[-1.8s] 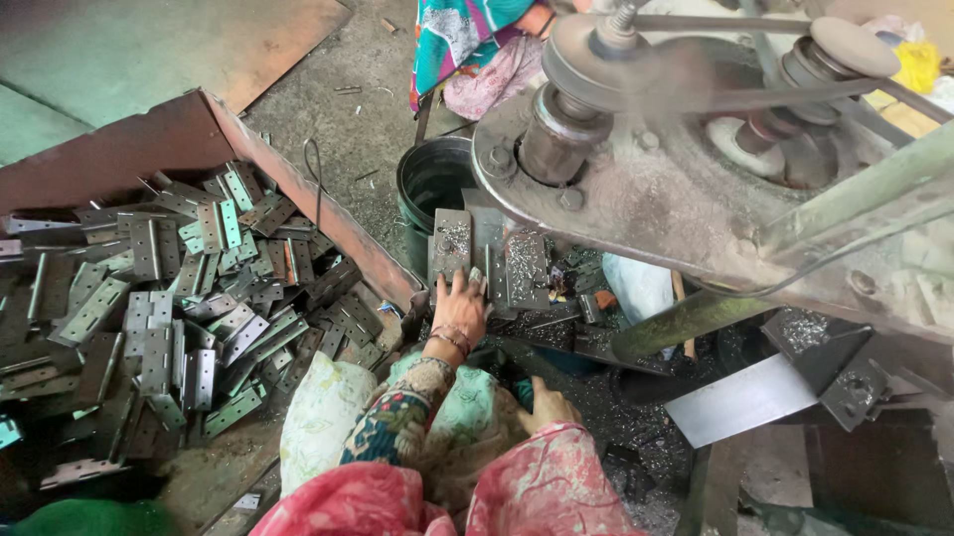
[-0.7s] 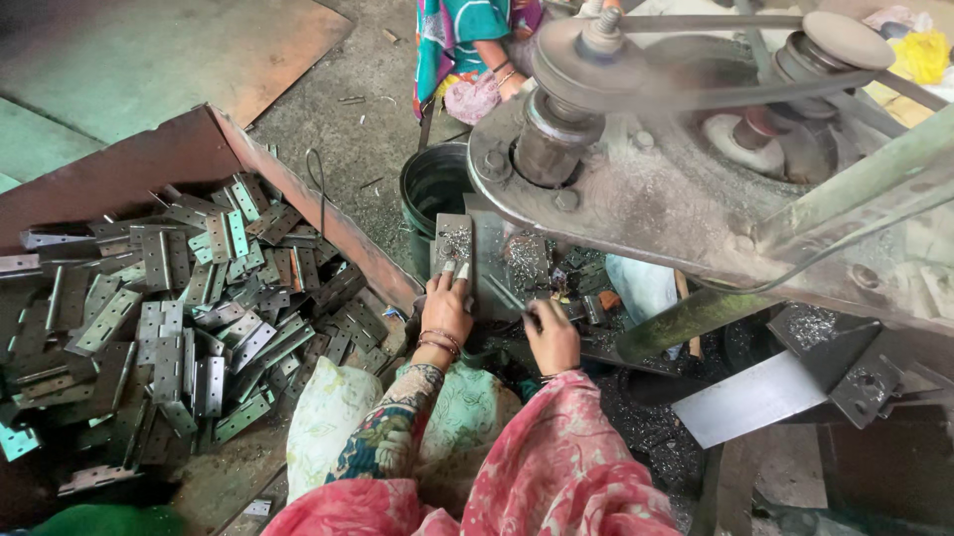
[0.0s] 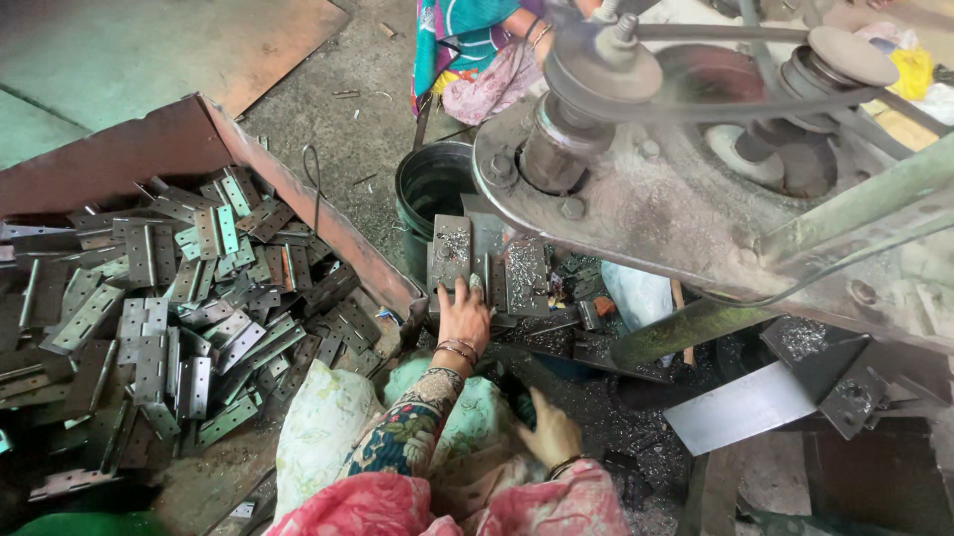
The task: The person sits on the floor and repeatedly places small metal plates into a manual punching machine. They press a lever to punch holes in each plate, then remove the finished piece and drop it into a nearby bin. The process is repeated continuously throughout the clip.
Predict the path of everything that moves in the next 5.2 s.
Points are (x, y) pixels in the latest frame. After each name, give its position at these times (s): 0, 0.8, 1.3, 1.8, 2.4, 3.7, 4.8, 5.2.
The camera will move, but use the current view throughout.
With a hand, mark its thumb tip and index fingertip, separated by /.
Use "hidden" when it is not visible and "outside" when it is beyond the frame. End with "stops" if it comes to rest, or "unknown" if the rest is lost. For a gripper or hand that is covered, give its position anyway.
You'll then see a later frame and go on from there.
lever with teal grip: (523, 405) (516, 420) (521, 419) (523, 412) (529, 398) (539, 375) (529, 390) (527, 391)
steel hinge: (486, 281) (486, 267) (495, 253) (492, 238) stops
steel hinge: hidden hidden hidden hidden hidden (195, 347) (300, 314) (484, 284)
left hand: (485, 311)/(478, 304) (485, 301)/(482, 294) (485, 288)/(481, 277) (491, 278)/(485, 268) (488, 285)/(485, 274) (240, 378)/(211, 351) (325, 325)/(292, 299) (492, 324)/(498, 295)
right hand: (517, 424)/(534, 385) (510, 439)/(529, 405) (510, 437)/(529, 402) (517, 431)/(536, 397) (520, 419)/(540, 382) (537, 394)/(553, 358) (522, 408)/(541, 372) (521, 407)/(539, 369)

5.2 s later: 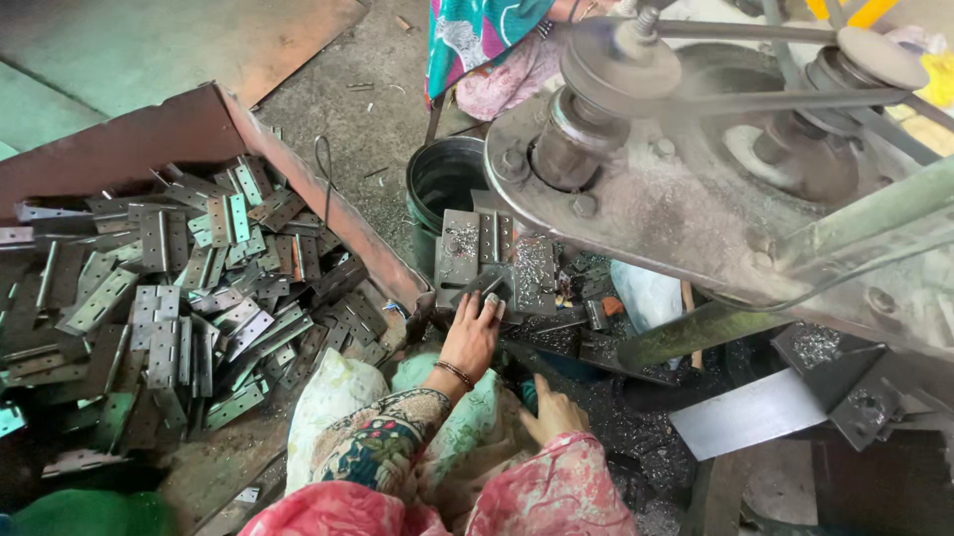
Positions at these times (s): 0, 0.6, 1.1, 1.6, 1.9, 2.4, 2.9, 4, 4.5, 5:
lever with teal grip: (529, 395) (523, 387) (531, 390) (526, 402) (525, 415) (519, 429) (520, 413) (531, 399) (528, 392) (522, 396)
steel hinge: (484, 287) (497, 282) (499, 291) (494, 270) (497, 261) (495, 268) (495, 249) (496, 276) (505, 329) (540, 305)
left hand: (493, 328)/(499, 298) (502, 322)/(506, 294) (495, 328)/(489, 300) (493, 310)/(485, 298) (489, 308)/(486, 298) (483, 299)/(485, 279) (485, 269)/(483, 258) (491, 309)/(485, 282) (495, 333)/(500, 313) (491, 301)/(496, 279)
right hand: (523, 411)/(541, 373) (523, 412)/(539, 373) (527, 410)/(542, 371) (521, 426)/(538, 385) (519, 439)/(537, 402) (514, 436)/(530, 399) (514, 428)/(536, 391) (524, 416)/(543, 386) (521, 409)/(540, 383) (547, 323)/(555, 307)

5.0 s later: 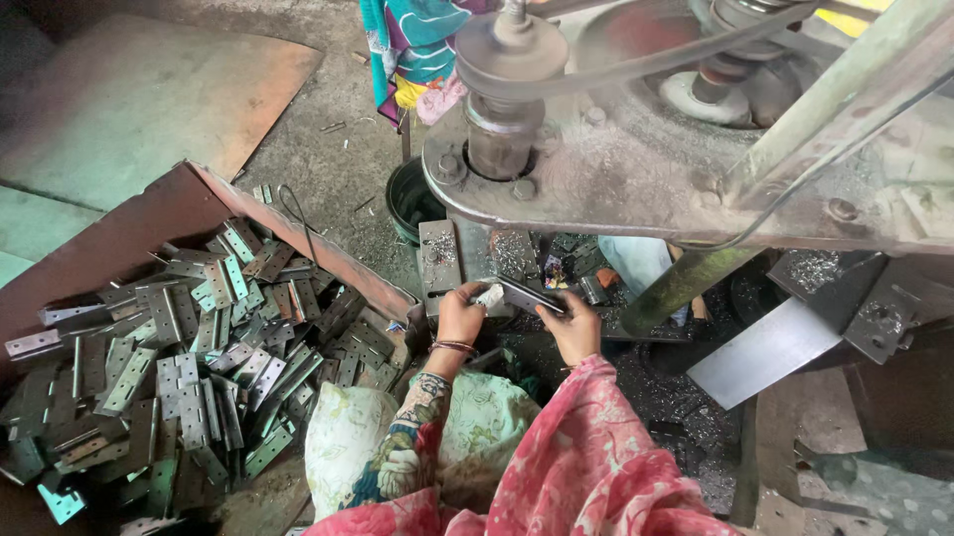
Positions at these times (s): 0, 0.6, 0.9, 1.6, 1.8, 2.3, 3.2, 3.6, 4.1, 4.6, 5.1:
lever with teal grip: (528, 387) (525, 391) (532, 424) (536, 402) (536, 399) (538, 400) (541, 411) (557, 383) (558, 379) (564, 394) (546, 393)
steel hinge: (525, 296) (479, 288) (479, 288) (477, 272) (478, 270) (474, 261) (475, 237) (481, 242) stops
steel hinge: hidden hidden hidden hidden hidden hidden hidden hidden hidden (264, 385) (299, 347)
left hand: (480, 302)/(481, 281) (486, 319)/(476, 313) (482, 318)/(476, 312) (475, 299)/(472, 292) (476, 299)/(474, 293) (473, 292)/(469, 289) (484, 278)/(480, 270) (453, 312)/(450, 296) (303, 386)/(287, 372) (303, 395)/(298, 376) (317, 359)/(281, 338)
right hand: (539, 313)/(544, 296) (520, 392)/(527, 359) (531, 438)/(541, 392) (537, 422)/(546, 381) (537, 422)/(548, 381) (538, 425)/(549, 384) (536, 424)/(550, 389) (552, 401)/(564, 363) (554, 401)/(565, 355) (556, 412)/(567, 365) (544, 413)/(559, 376)

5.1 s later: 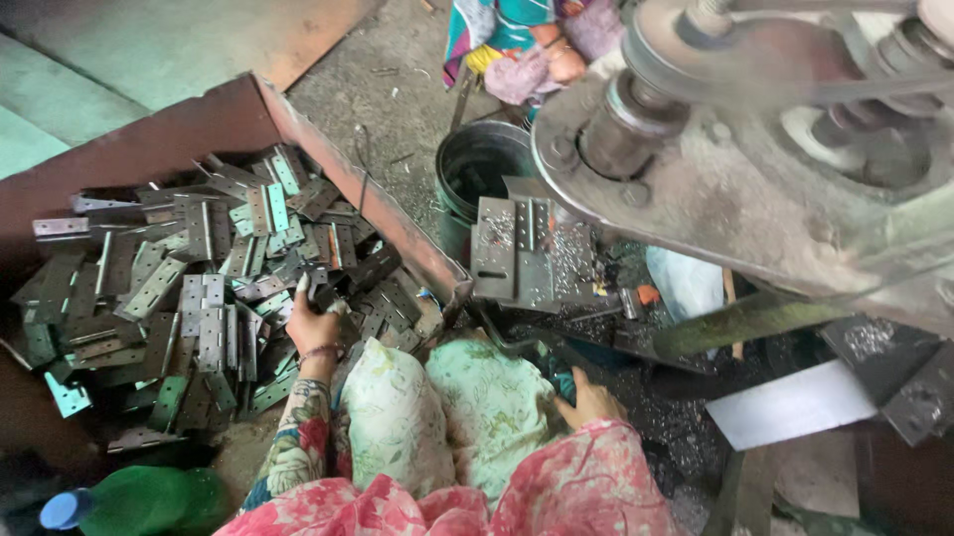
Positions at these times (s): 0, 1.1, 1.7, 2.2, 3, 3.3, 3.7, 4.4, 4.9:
lever with teal grip: (563, 386) (558, 384) (560, 382) (557, 398) (572, 402) (582, 405) (604, 411) stops
steel hinge: (328, 292) (528, 256) (534, 260) (536, 271) stops
left hand: (340, 308)/(308, 279) (522, 289)/(526, 270) (533, 296)/(540, 273) (511, 293)/(520, 267) (557, 389)/(560, 345) (587, 448)/(584, 394) (586, 479)/(581, 415) (575, 464)/(566, 403) (512, 320)/(503, 302)
right hand: (558, 404)/(578, 371) (556, 405)/(572, 366) (558, 407)/(573, 368) (552, 422)/(571, 382) (575, 396)/(586, 365) (617, 453)/(638, 430) (606, 477)/(631, 472) (591, 475)/(610, 464) (572, 425)/(572, 408)

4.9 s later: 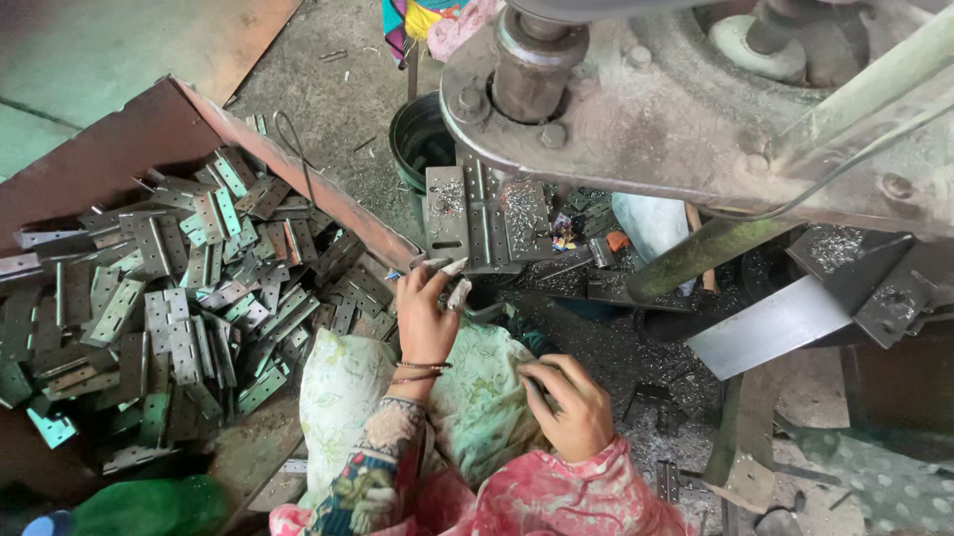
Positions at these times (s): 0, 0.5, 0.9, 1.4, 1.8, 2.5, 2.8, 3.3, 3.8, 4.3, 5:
lever with teal grip: (534, 345) (531, 341) (532, 360) (532, 353) (530, 376) (535, 360) (532, 366) (532, 359) (533, 367) (530, 358) (525, 353)
steel hinge: (486, 235) (485, 234) (484, 226) (483, 221) (483, 217) (484, 210) (480, 208) (481, 206) (482, 202) (479, 268) (530, 264)
left hand: (463, 290)/(451, 273) (479, 268)/(475, 267) (482, 259)/(477, 258) (485, 259)/(480, 258) (486, 260)/(481, 259) (483, 235)/(477, 236) (482, 236)/(476, 236) (480, 231)/(477, 229) (482, 231)/(477, 230) (477, 311)/(472, 304) (477, 270)/(486, 248)
right hand: (527, 385)/(525, 368) (527, 372)/(534, 342) (531, 383)/(545, 345) (537, 376)/(552, 338) (528, 393)/(544, 355) (537, 380)/(551, 340) (532, 380)/(548, 342) (535, 383)/(551, 347) (534, 388)/(551, 350) (534, 378)/(548, 345) (542, 282)/(550, 269)

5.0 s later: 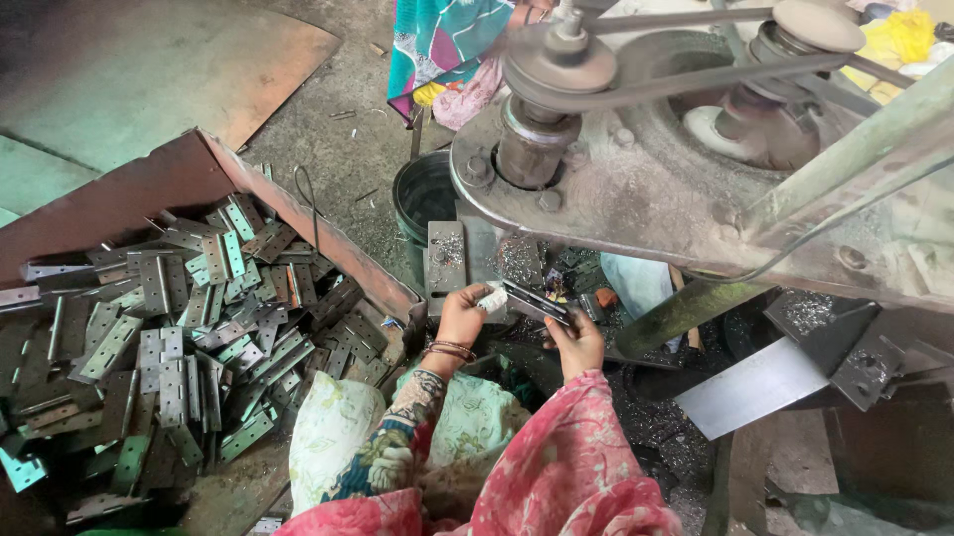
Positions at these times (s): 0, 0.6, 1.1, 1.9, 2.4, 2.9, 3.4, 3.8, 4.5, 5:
lever with teal grip: (525, 390) (527, 377) (536, 420) (528, 422) (534, 406) (554, 393) (561, 373) (566, 378) (550, 395) (539, 397)
steel hinge: (534, 304) (486, 291) (486, 288) (482, 258) (485, 244) stops
steel hinge: hidden hidden hidden hidden hidden hidden hidden (277, 401) (337, 303) (486, 287)
left hand: (484, 307)/(493, 287) (485, 324)/(481, 312) (484, 313)/(481, 303) (482, 283)/(479, 276) (490, 279)/(484, 273) (465, 289)/(469, 270) (284, 404)/(282, 386) (274, 415)/(271, 390) (330, 329)/(330, 299) (489, 305)/(491, 286)
right hand: (544, 321)/(552, 310) (518, 376)/(527, 348) (530, 435)/(546, 395) (520, 432)/(537, 399) (531, 424)/(546, 388) (544, 412)/(558, 373) (554, 394)/(569, 357) (557, 399)/(573, 363) (539, 412)/(556, 374) (533, 416)/(550, 377)

